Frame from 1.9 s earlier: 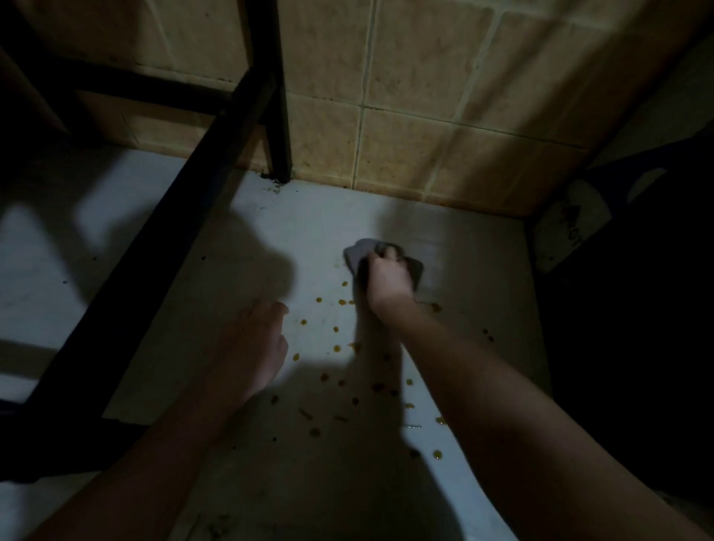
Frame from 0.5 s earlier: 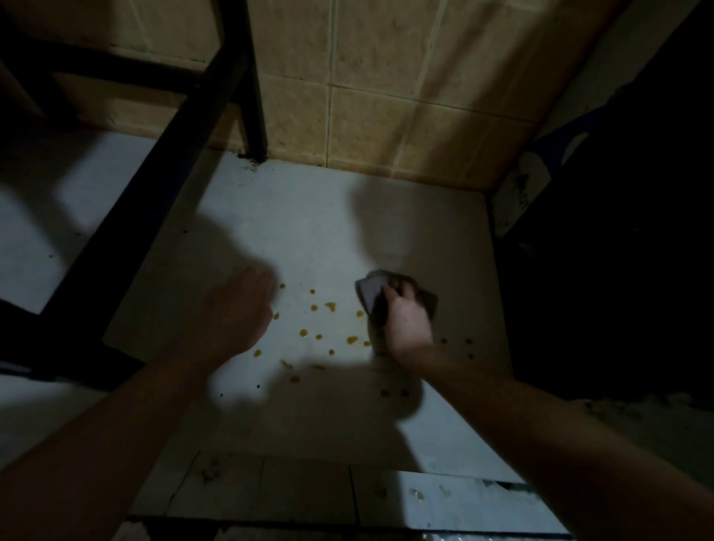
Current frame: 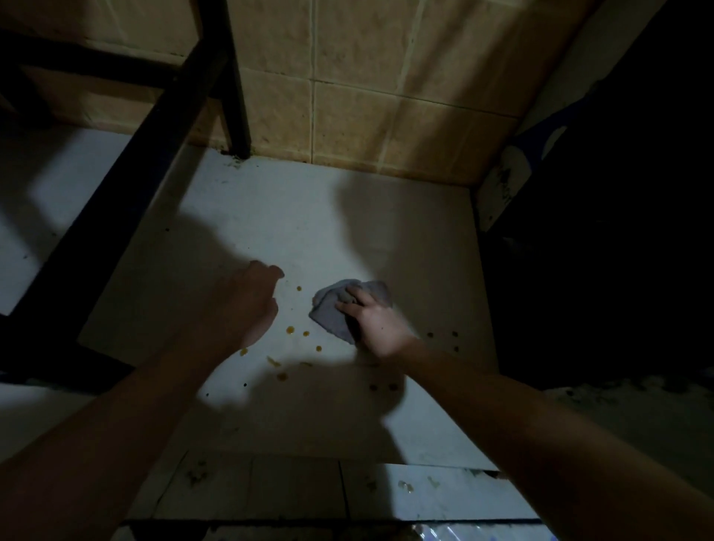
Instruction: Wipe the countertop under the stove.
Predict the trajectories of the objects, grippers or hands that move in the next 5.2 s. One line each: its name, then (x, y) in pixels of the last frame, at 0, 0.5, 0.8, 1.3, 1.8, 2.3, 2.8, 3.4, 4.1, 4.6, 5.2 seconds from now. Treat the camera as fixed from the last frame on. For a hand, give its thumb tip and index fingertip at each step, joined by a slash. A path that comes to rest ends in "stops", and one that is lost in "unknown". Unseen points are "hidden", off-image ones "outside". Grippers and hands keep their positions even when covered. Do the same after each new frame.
gray cleaning cloth: (347, 308) (361, 284) (291, 281) (309, 323) (436, 335) (366, 353) (259, 348) (315, 367) (439, 391) (348, 393) (238, 390)
left hand: (269, 296)/(280, 271) (242, 301)/(249, 283) (221, 307)/(217, 284) (250, 330)/(255, 303) (312, 311)/(326, 292) (266, 349)/(278, 324) (194, 393)/(199, 370) (255, 352)/(265, 327) (305, 368)/(319, 344) (259, 370)/(272, 343) (128, 460)/(147, 423)
right hand: (355, 321)/(335, 296) (367, 295)/(359, 266) (296, 305)/(284, 278) (327, 336)/(295, 320) (437, 340)/(431, 320) (360, 368)/(350, 338) (260, 362)/(238, 345) (333, 380)/(299, 370) (453, 413)/(427, 387) (356, 418)/(331, 396) (240, 410)/(212, 390)

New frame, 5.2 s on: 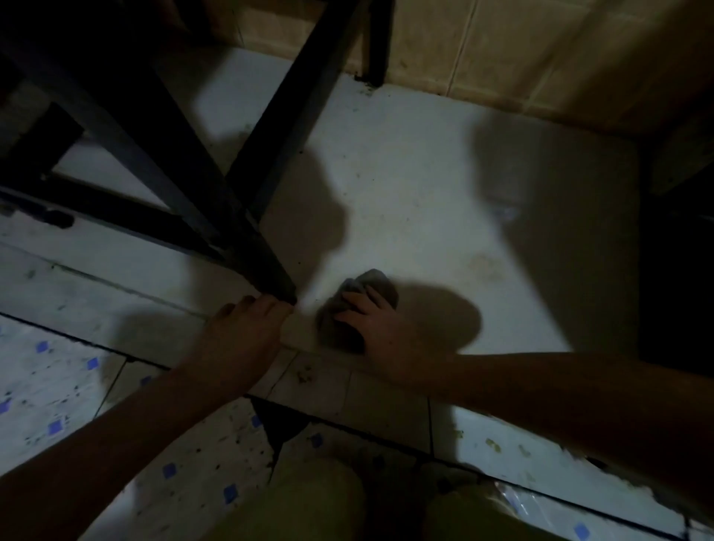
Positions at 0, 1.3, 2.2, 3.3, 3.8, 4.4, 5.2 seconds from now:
gray cleaning cloth: (355, 311) (528, 349) (468, 252) (372, 309) (174, 398) hidden hidden
left hand: (266, 345)/(282, 319) (410, 300)/(428, 290) (392, 251)/(404, 240) (272, 328)/(286, 301) outside unknown
right hand: (355, 329)/(332, 306) (522, 367)/(510, 337) (474, 270)/(456, 237) (386, 326)/(358, 301) (210, 402)/(150, 395) unknown

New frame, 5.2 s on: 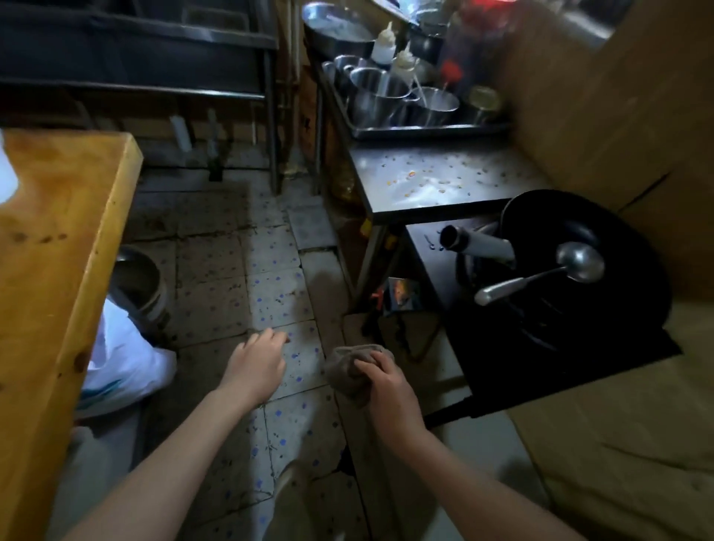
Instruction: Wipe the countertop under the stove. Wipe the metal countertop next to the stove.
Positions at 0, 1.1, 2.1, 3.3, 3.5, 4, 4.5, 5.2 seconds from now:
gray cleaning cloth: (355, 370) (513, 370) (518, 369) (457, 330) (430, 282) (434, 245) (434, 230) (439, 222)
left hand: (282, 346)/(289, 332) (423, 321)/(436, 309) (395, 312)/(403, 302) (371, 201)/(383, 201) (370, 184)/(379, 187) (370, 160)/(380, 162) (404, 156)/(413, 158) (392, 139)/(403, 144)
right hand: (374, 385)/(360, 353) (528, 387)/(522, 363) (518, 376)/(512, 364) (456, 336)/(459, 330) (433, 288)/(436, 282) (426, 247)/(431, 243) (426, 236)/(438, 225) (431, 221)/(442, 222)

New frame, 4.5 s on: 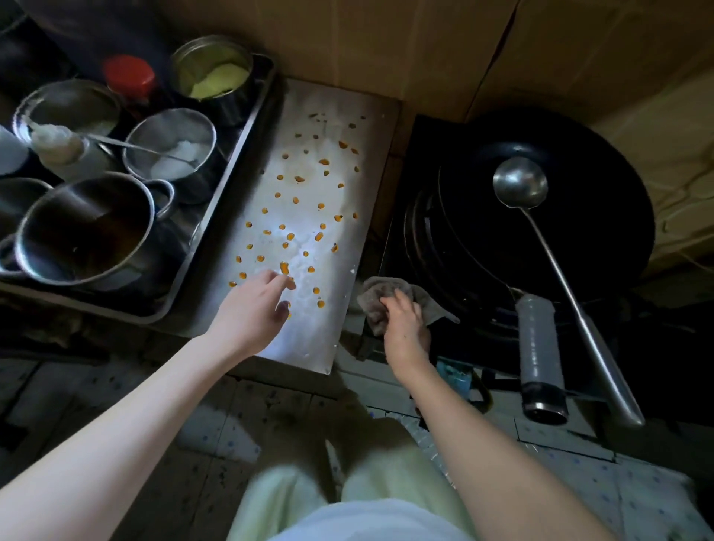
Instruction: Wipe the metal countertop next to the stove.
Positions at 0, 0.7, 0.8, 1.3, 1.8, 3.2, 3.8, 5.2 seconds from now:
gray cleaning cloth: (392, 303) (390, 294) (390, 287) (399, 324) (329, 316) (269, 291) (315, 270) (249, 226)
left hand: (286, 297)/(292, 279) (236, 287)/(252, 271) (230, 292)/(244, 278) (237, 316)/(252, 301) (198, 342)/(211, 322) (153, 333)/(163, 310) (165, 313)/(177, 293) (181, 294)/(195, 274)
right hand: (397, 321)/(386, 291) (386, 305)/(389, 288) (388, 296)/(388, 280) (402, 337)/(393, 320) (338, 332)/(323, 314) (267, 302)/(259, 289) (317, 282)/(309, 263) (248, 237)/(241, 221)

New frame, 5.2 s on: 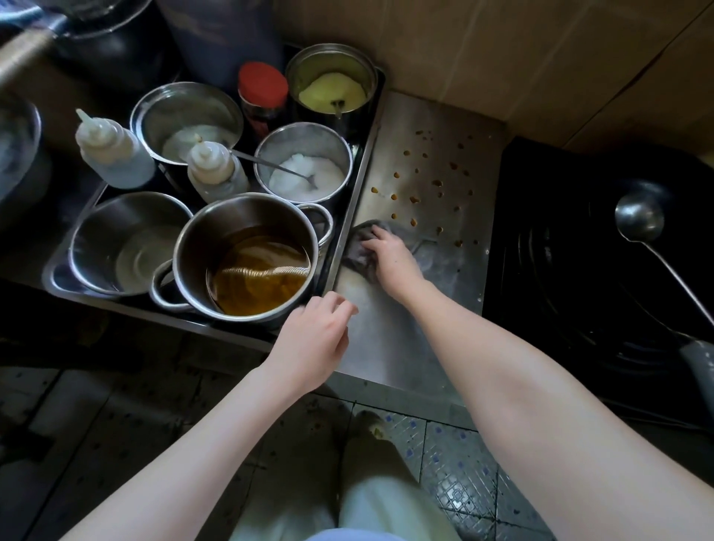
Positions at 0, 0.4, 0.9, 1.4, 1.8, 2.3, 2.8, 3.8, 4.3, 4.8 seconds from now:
gray cleaning cloth: (373, 249) (446, 244) (388, 224) (459, 208) (390, 194) (428, 203) (389, 203) (437, 160) (436, 134) (423, 164)
left hand: (345, 328)/(356, 306) (354, 317)/(363, 297) (371, 295)/(373, 280) (380, 270)/(382, 253) (382, 259)/(383, 243) (380, 259)/(381, 243) (380, 261)/(382, 245) (388, 220)/(387, 206) (383, 222)/(383, 208) (391, 218)/(391, 206)
right hand: (373, 260)/(362, 242) (449, 254)/(436, 236) (394, 237)/(380, 220) (466, 209)/(453, 198) (394, 201)/(381, 190) (438, 202)/(424, 194) (390, 214)/(378, 202) (447, 162)/(434, 154) (447, 140)/(437, 122) (435, 164)/(420, 156)

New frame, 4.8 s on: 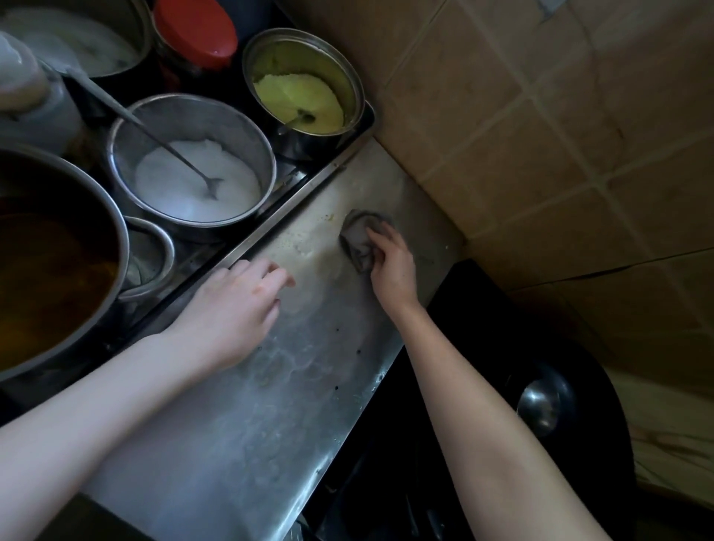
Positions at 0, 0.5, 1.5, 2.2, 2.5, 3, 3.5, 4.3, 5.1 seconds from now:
gray cleaning cloth: (366, 239) (357, 191) (406, 215) (329, 250) (385, 225) (325, 216) (258, 328) (328, 257) (190, 402)
left hand: (280, 294)/(292, 277) (261, 306)/(272, 285) (266, 305)/(278, 283) (258, 310)/(272, 288) (266, 297)/(277, 276) (237, 321)/(252, 298) (171, 385)/(194, 357) (162, 377)/(187, 345) (75, 464)/(107, 420)
right hand: (378, 247)/(368, 228) (361, 206)/(356, 186) (413, 228)/(413, 209) (340, 266)/(324, 245) (395, 235)/(390, 220) (326, 228)/(319, 203) (259, 361)/(234, 323) (330, 278)/(328, 250) (195, 445)/(172, 403)

